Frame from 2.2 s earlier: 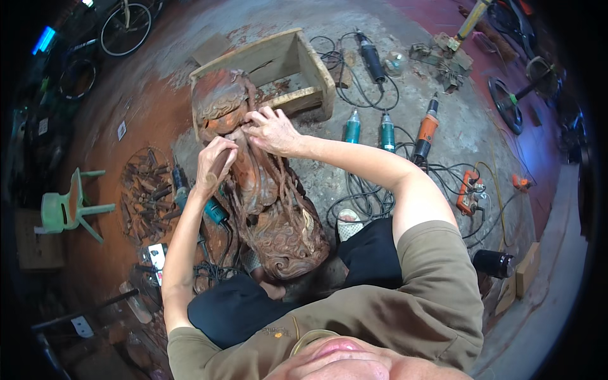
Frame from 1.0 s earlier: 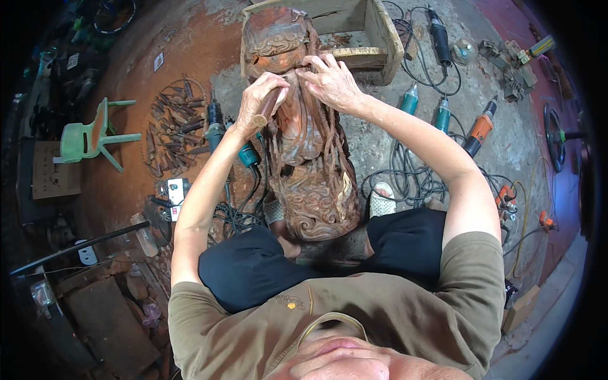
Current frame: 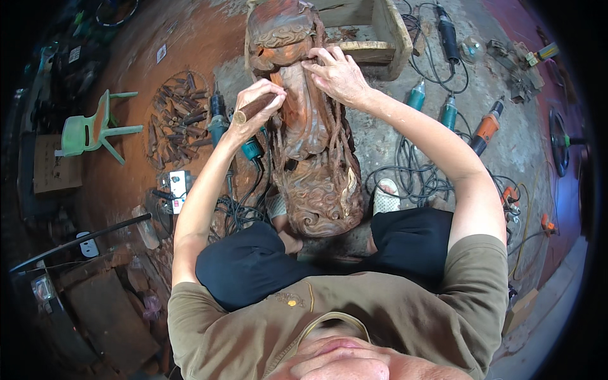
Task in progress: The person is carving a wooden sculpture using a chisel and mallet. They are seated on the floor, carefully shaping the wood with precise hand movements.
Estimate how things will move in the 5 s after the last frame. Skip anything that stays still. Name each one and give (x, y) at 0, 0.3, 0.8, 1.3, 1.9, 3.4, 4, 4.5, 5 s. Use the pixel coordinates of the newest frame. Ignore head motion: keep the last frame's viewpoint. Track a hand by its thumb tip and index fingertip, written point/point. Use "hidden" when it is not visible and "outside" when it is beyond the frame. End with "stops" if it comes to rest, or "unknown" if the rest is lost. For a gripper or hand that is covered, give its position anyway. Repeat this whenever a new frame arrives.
wooden-handled chisel: (262, 102) (262, 100) (263, 100) (267, 121) (263, 127) (279, 128) (293, 136) (294, 165) (296, 137)
left hand: (283, 99)/(283, 94) (283, 92)/(283, 86) (284, 92)/(282, 86) (288, 112)/(288, 108) (286, 121)/(287, 117) (297, 120)/(297, 113) (297, 122)/(304, 112) (295, 149)/(303, 139) (297, 120)/(304, 109)

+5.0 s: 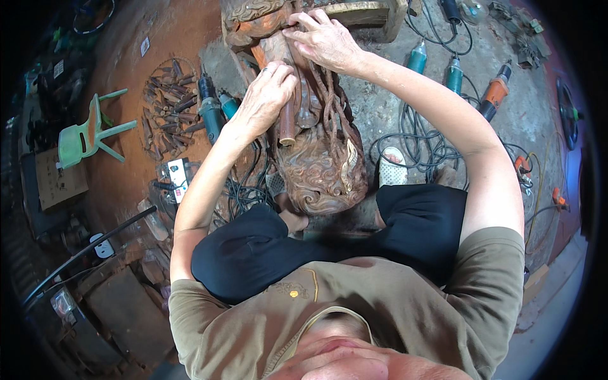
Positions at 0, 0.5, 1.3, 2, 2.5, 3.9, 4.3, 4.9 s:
wooden-handled chisel: (287, 112) (283, 144) (274, 140) (272, 141) (275, 142) (272, 146) (270, 145) (263, 116)
left hand: (285, 93)/(292, 81) (286, 126)/(293, 114) (282, 124)/(290, 114) (282, 128)/(289, 118) (282, 131)/(289, 122) (280, 131)/(287, 122) (283, 126)/(287, 120) (283, 108)/(284, 102)

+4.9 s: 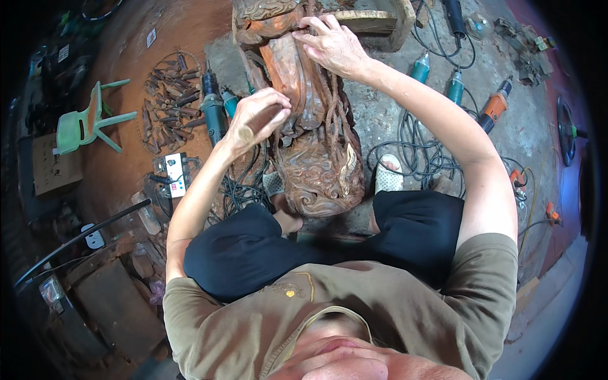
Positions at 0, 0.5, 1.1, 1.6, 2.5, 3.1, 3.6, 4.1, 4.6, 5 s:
wooden-handled chisel: (266, 116) (268, 112) (266, 100) (265, 85) (289, 56) (278, 53) (279, 35) (278, 28) (287, 38) (296, 94)
left hand: (286, 108)/(287, 103) (287, 98)/(289, 94) (287, 92)/(289, 87) (287, 76)/(287, 69) (297, 48)/(290, 37) (294, 46)/(289, 37) (294, 37)/(288, 33) (297, 36)/(289, 31) (300, 42)/(298, 35) (306, 86)/(303, 79)
right hand: (307, 48)/(295, 35) (308, 48)/(296, 34) (305, 49)/(295, 34) (308, 50)/(305, 37) (311, 42)/(316, 23) stops

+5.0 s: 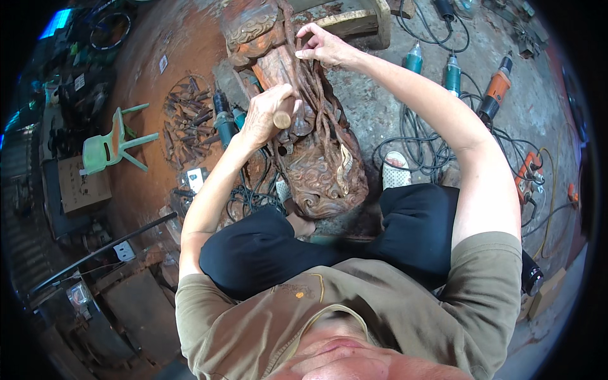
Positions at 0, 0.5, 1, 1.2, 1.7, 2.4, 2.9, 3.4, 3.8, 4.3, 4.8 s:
wooden-handled chisel: (287, 104) (292, 133) (279, 138) (259, 100) (258, 113) (274, 101) (267, 96) (285, 128) (269, 93) (280, 116) (282, 146)
left hand: (295, 97)/(290, 91) (298, 118)/(295, 113) (291, 120)/(290, 113) (278, 91)/(276, 86) (280, 104)/(278, 98) (283, 89)/(282, 82) (278, 85)/(279, 75) (287, 118)/(290, 110) (278, 84)/(278, 73) (281, 106)/(287, 95) (285, 138)/(289, 130)

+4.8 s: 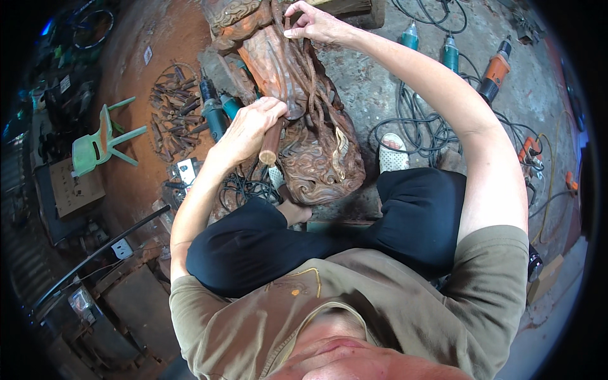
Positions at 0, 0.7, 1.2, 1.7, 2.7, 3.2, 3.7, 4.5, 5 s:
wooden-handled chisel: (274, 131) (268, 134) (271, 121) (265, 117) (259, 114) (261, 114) (254, 119) (245, 110) (236, 88)
left hand: (277, 123)/(280, 113) (276, 123)/(279, 115) (280, 108)/(280, 98) (282, 105)/(278, 95) (280, 104)/(278, 92) (279, 107)/(276, 94) (276, 112)/(272, 99) (263, 93)/(258, 85) (256, 73)/(249, 68)

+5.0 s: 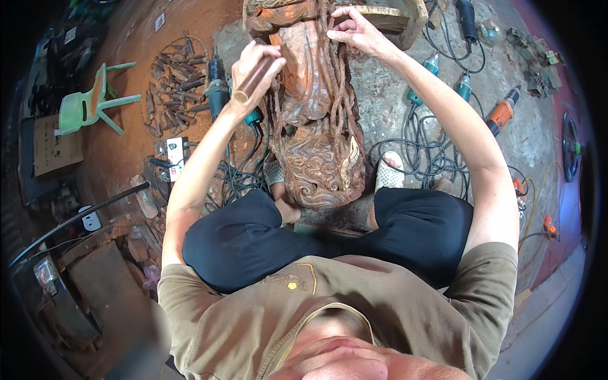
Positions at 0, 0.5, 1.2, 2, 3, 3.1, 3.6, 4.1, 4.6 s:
wooden-handled chisel: (259, 73) (259, 70) (246, 86) (236, 62) (239, 72) (237, 72) (236, 63) (237, 66) (245, 52)
left hand: (283, 64)/(278, 56) (283, 60)/(276, 52) (276, 77)/(269, 68) (261, 53)/(256, 48) (261, 60)/(261, 57) (259, 58)/(260, 54) (259, 54)/(261, 50) (263, 57)/(265, 50) (267, 44)/(265, 37)
right hand: (328, 34)/(330, 19) (328, 34)/(330, 19) (313, 44)/(306, 24) (296, 71)/(281, 45) (311, 65)/(297, 44) (311, 64)/(297, 43) stops

